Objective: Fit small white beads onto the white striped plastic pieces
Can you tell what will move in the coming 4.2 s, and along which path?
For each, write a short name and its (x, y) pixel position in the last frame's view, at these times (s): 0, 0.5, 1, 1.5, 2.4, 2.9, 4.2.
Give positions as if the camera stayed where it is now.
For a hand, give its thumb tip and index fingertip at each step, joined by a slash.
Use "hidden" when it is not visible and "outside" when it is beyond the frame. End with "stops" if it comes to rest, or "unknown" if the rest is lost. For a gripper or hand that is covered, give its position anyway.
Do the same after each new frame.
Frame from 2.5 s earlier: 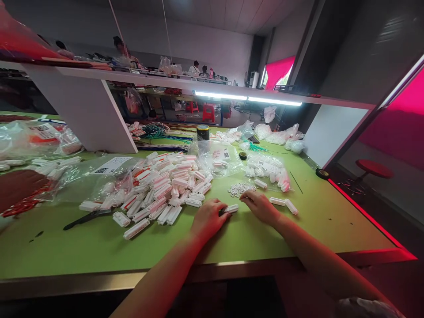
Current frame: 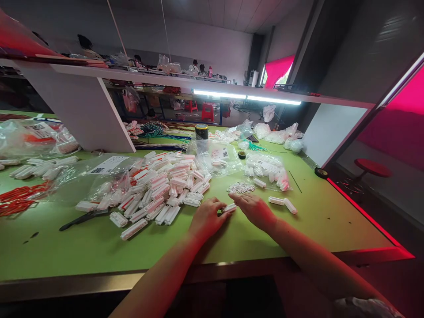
left hand: (230, 211)/(228, 209) (229, 211)/(228, 212) (231, 211)/(229, 211) (232, 211)/(229, 211) (230, 212)/(228, 212) (231, 211)/(228, 212) (225, 210)/(227, 197)
right hand: (239, 203)/(227, 195) (235, 210)/(222, 202) (237, 203)/(230, 192) (237, 205)/(227, 198) (237, 202)/(235, 207) (236, 203)/(235, 208) (249, 192)/(248, 194)

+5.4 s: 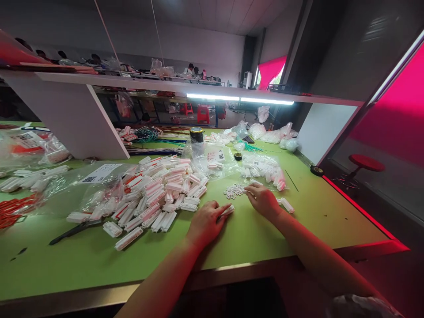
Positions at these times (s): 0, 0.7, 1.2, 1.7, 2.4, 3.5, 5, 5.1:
left hand: (227, 214)/(231, 206) (226, 213)/(229, 206) (224, 217)/(226, 203) (226, 218)/(227, 202) (226, 216)/(227, 204) (222, 214)/(231, 207) (228, 205)/(227, 210) (228, 205)/(227, 209)
right hand: (247, 192)/(242, 191) (255, 188)/(253, 190) (255, 189)/(253, 191) (236, 201)/(238, 201) (231, 206)/(229, 210) (252, 190)/(251, 192) (231, 203)/(226, 207) (230, 203)/(227, 207)

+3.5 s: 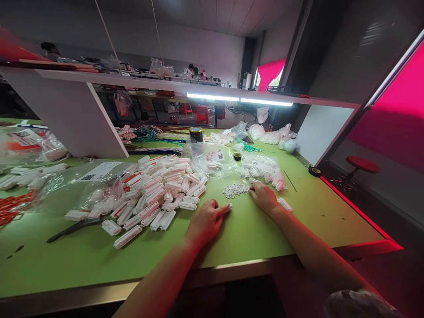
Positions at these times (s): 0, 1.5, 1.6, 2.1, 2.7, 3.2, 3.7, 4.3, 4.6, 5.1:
left hand: (221, 214)/(230, 206) (228, 204)/(226, 209) (227, 204)/(226, 208) (225, 203)/(226, 208) (225, 211)/(224, 209) (222, 212)/(226, 205) (221, 213)/(228, 207) stops
right hand: (251, 190)/(250, 192) (230, 202)/(225, 206) (229, 202)/(226, 206) (229, 200)/(229, 204) (228, 207)/(227, 210) (237, 193)/(237, 196) (254, 189)/(252, 190) (249, 196)/(246, 200) (249, 194)/(247, 197) (248, 199)/(246, 201)

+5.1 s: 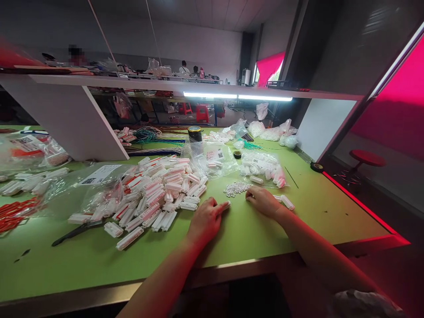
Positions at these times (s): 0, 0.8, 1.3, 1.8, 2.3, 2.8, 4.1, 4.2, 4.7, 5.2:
left hand: (219, 210)/(228, 202) (220, 211)/(223, 195) (220, 210)/(224, 196) (219, 212)/(229, 203) (219, 211)/(228, 204) (221, 209)/(225, 201) (223, 208)/(226, 200) (222, 209)/(226, 200) (223, 209)/(226, 202) (216, 207)/(227, 193)
right hand: (250, 197)/(247, 199) (231, 201)/(230, 205) (232, 203)/(228, 206) (250, 185)/(247, 186) (254, 187)/(252, 189) (238, 194)/(241, 193) (233, 204)/(226, 206) (235, 202)/(226, 203) (234, 204)/(227, 204) (252, 184)/(251, 187)

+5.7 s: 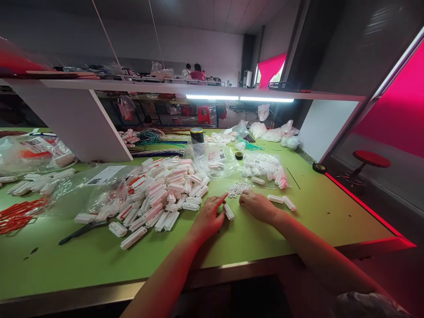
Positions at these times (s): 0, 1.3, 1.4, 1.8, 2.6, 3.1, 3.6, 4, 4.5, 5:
left hand: (221, 212)/(229, 193) (228, 213)/(226, 211) stops
right hand: (243, 202)/(242, 206) (237, 204)/(234, 209) (237, 205)/(234, 209) (236, 204)/(233, 208) (235, 203)/(233, 207) (238, 205)/(232, 205) (250, 189)/(248, 192) (248, 192)/(247, 195) (235, 203)/(237, 203) (232, 202)/(231, 208)

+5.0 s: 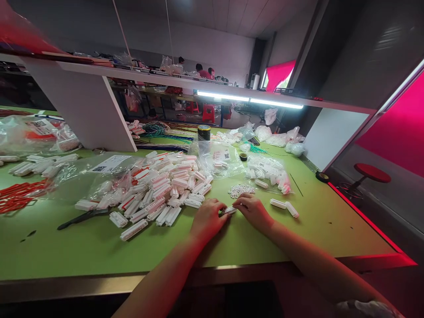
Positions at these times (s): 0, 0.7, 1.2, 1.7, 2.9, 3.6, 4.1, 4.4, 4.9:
left hand: (228, 213)/(226, 212) (229, 213)/(226, 213) (227, 213)/(226, 211) (227, 213)/(226, 211) (229, 212)/(230, 206) (227, 213)/(229, 205) (229, 211)/(230, 203) (233, 205)/(233, 208) (230, 206)/(231, 200)
right hand: (235, 203)/(233, 208) (235, 213)/(232, 215) (258, 191)/(256, 194) (256, 193)/(253, 195) (244, 195)/(240, 196) (244, 198)/(243, 200) (238, 199)/(236, 202) (235, 203)/(233, 203) (239, 200)/(239, 197)

